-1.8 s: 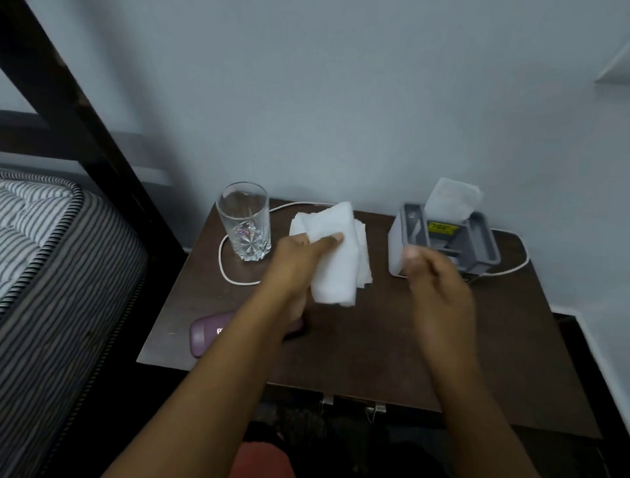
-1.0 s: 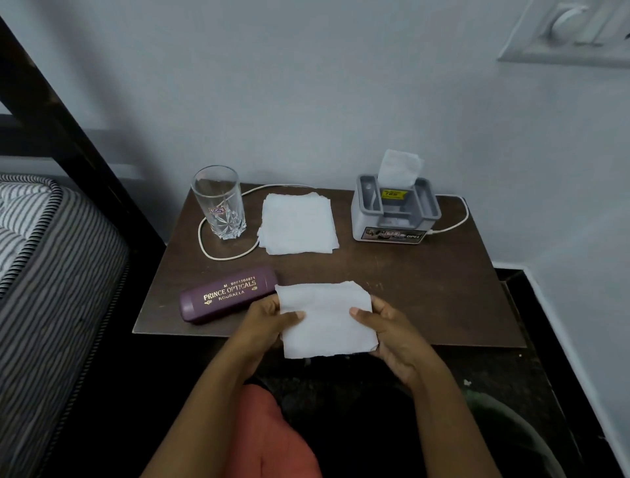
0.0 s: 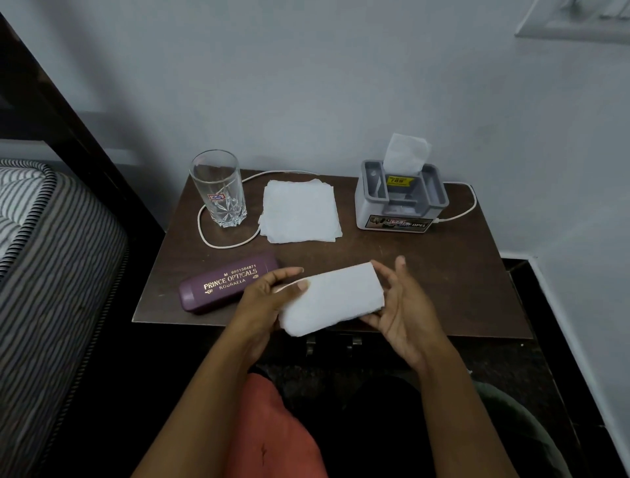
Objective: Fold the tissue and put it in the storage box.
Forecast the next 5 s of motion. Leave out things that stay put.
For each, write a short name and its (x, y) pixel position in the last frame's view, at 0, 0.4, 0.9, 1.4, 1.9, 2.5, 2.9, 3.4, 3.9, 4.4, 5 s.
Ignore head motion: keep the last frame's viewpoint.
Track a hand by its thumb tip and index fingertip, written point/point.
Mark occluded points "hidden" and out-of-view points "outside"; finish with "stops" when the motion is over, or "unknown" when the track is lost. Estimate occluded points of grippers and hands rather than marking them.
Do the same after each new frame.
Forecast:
white paper tissue: (330, 298) (358, 295) (423, 250) (436, 144) (413, 155) (409, 168) stops
left hand: (307, 283)/(305, 271) (348, 297)/(349, 272) (428, 239)/(437, 226) (433, 130)/(430, 127) (413, 142)/(406, 142) (407, 157)/(399, 146) (412, 156)/(401, 157) (400, 167)/(395, 167) (392, 164)/(385, 162) (373, 169)/(369, 167) (233, 246)/(237, 233)
right hand: (387, 260)/(365, 261) (359, 284)/(359, 243) (424, 225)/(435, 163) (421, 172)/(430, 170) (401, 178)/(411, 174) (406, 177)/(413, 175) (410, 177)/(418, 174) (413, 174)/(418, 177) (417, 171)/(424, 185) (440, 157)/(440, 162) (272, 234)/(281, 213)

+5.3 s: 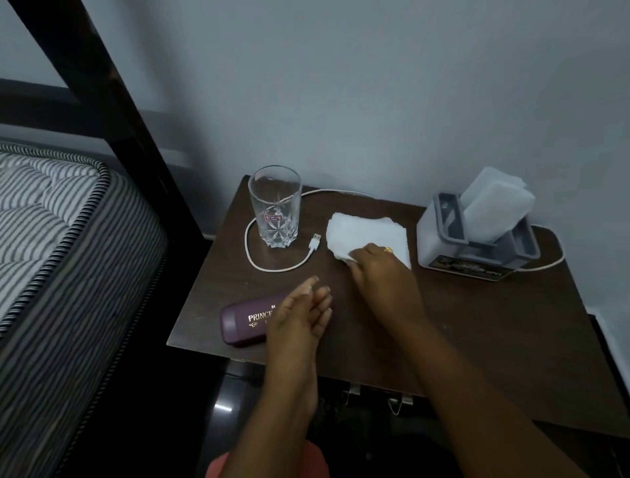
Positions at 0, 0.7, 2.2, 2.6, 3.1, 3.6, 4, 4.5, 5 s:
stack of white paper tissues: (368, 239) (410, 326) (404, 327) (399, 328) (404, 342) (398, 327) (399, 337) (408, 316) (398, 333)
left hand: (312, 290)/(323, 276) (358, 317)/(377, 317) (366, 359)/(373, 333) (358, 361)/(375, 335) (353, 354)/(375, 333) (361, 351)/(377, 336) (358, 346)/(367, 327) (361, 346)/(372, 330) (358, 339)/(372, 330)
right hand: (353, 261)/(352, 259) (395, 386)/(393, 357) (395, 352)/(383, 331) (387, 364)/(371, 335) (445, 307)/(432, 272) (381, 383)/(370, 338) (438, 309)/(424, 279) (391, 367)/(384, 334) (382, 400)/(374, 346)

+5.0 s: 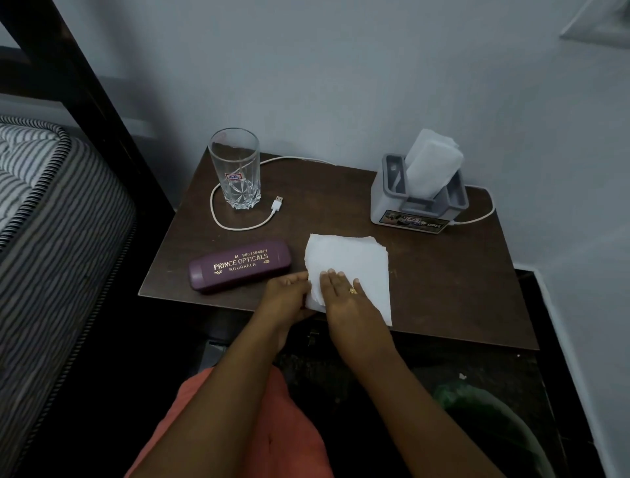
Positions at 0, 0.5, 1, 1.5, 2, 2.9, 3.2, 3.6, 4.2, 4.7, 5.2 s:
stack of white paper tissues: (348, 275) (345, 273) (345, 307) (340, 298) (339, 293) (342, 290) (342, 291) (341, 292) (344, 293) (364, 261) (344, 292)
left hand: (314, 283)/(327, 276) (339, 256)/(345, 257) (328, 283)/(341, 288) (313, 285)/(312, 267) (313, 288)/(306, 274) (313, 288)/(307, 274) (311, 284)/(307, 273) (311, 284)/(305, 274) (323, 279)/(300, 267) (365, 257)/(366, 230) (330, 292)/(326, 267)
right hand: (337, 335)/(330, 291) (412, 289)/(406, 290) (371, 295)/(359, 285) (376, 283)/(370, 273) (381, 261)/(387, 242) (373, 238)/(372, 246) (364, 260)/(382, 246) (365, 275)/(388, 254) (395, 289)/(414, 283) (426, 296)/(376, 309) (373, 300)/(372, 293)

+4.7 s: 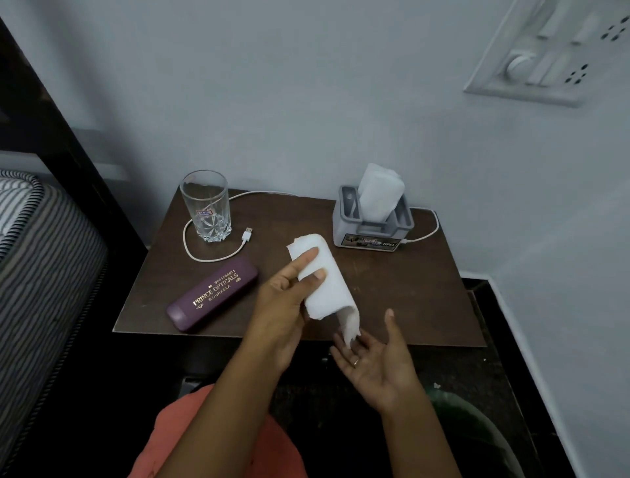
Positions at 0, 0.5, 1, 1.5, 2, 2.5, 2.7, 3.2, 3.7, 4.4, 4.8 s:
stack of white paper tissues: (324, 279) (312, 310) (298, 294) (292, 293) (343, 284) (370, 269) (391, 220) (388, 187) (382, 201) (381, 211) (382, 210)
left hand: (324, 276)/(324, 252) (299, 311)/(295, 289) (294, 286)/(304, 298) (286, 291)/(292, 285) (341, 309)/(309, 251) (366, 245)/(369, 244) (385, 207)/(387, 205) (387, 171)/(384, 171) (384, 191)/(386, 184) (375, 204)/(373, 197) (376, 202)/(372, 200)
right hand: (383, 307)/(342, 323) (338, 315)/(338, 310) (294, 325)/(295, 301) (294, 324)/(283, 304) (330, 281)/(317, 282) (366, 266)/(359, 256) (389, 245)/(388, 234) (385, 208)/(388, 202) (380, 218)/(387, 201) (382, 214)/(391, 198) (382, 212)/(394, 197)

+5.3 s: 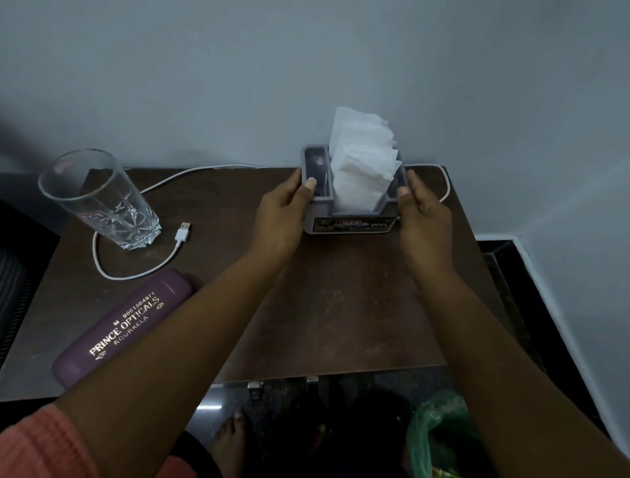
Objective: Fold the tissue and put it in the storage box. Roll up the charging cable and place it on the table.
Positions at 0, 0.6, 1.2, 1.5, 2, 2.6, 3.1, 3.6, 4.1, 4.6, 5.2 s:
white USB charging cable: (219, 166) (219, 166) (219, 166) (219, 167) (218, 166) (132, 138) (255, 23) outside outside (313, 6) (317, 209)
left hand: (315, 181)/(322, 171) (295, 174)/(305, 183) (52, 251)/(50, 237) (108, 248)/(98, 253) (114, 244)/(100, 256) outside (103, 24)/outside unknown
right hand: (400, 189)/(407, 171) (417, 182)/(428, 167) (204, 265)/(182, 237) (194, 249)/(172, 238) (178, 247)/(171, 244) (131, 233)/(115, 219) (200, 55)/outside outside outside (424, 103)/(383, 151) (327, 288)/(308, 318)

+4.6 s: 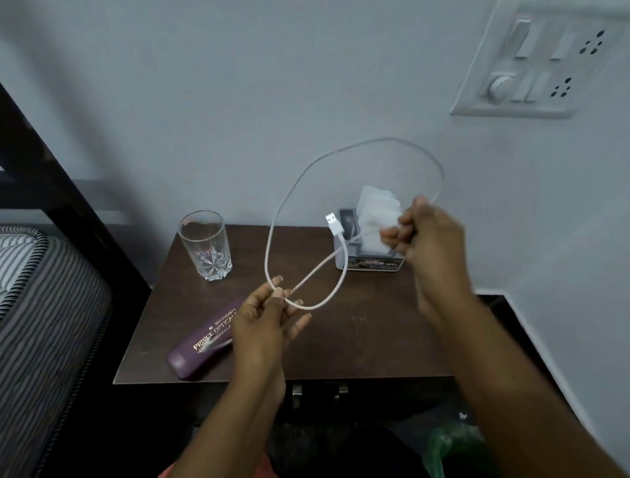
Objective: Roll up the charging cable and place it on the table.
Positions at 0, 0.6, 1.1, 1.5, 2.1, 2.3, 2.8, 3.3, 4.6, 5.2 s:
white USB charging cable: (359, 144) (348, 256) (346, 262) (346, 262) (346, 262) (346, 262) (323, 252) (314, 248) (293, 246) (293, 246)
purple glasses case: (214, 337) (214, 337) (216, 333) (202, 347) (390, 336) (451, 328) (406, 309) (378, 307) (381, 308) (275, 336)
left hand: (281, 289)/(283, 275) (273, 330)/(265, 312) (217, 376)/(190, 325) (200, 380)/(180, 345) (370, 370)/(367, 316) (430, 349)/(425, 302) (387, 319)/(383, 277) (358, 316)/(356, 275) (347, 314)/(332, 286) (240, 330)/(230, 303)
right hand: (421, 197)/(403, 218) (358, 312)/(343, 334) (242, 352)/(239, 370) (205, 360)/(202, 370) (401, 332)/(406, 303) (479, 326)/(470, 305) (417, 303)/(429, 296) (390, 301)/(409, 300) (416, 308)/(419, 296) (309, 352)/(314, 319)

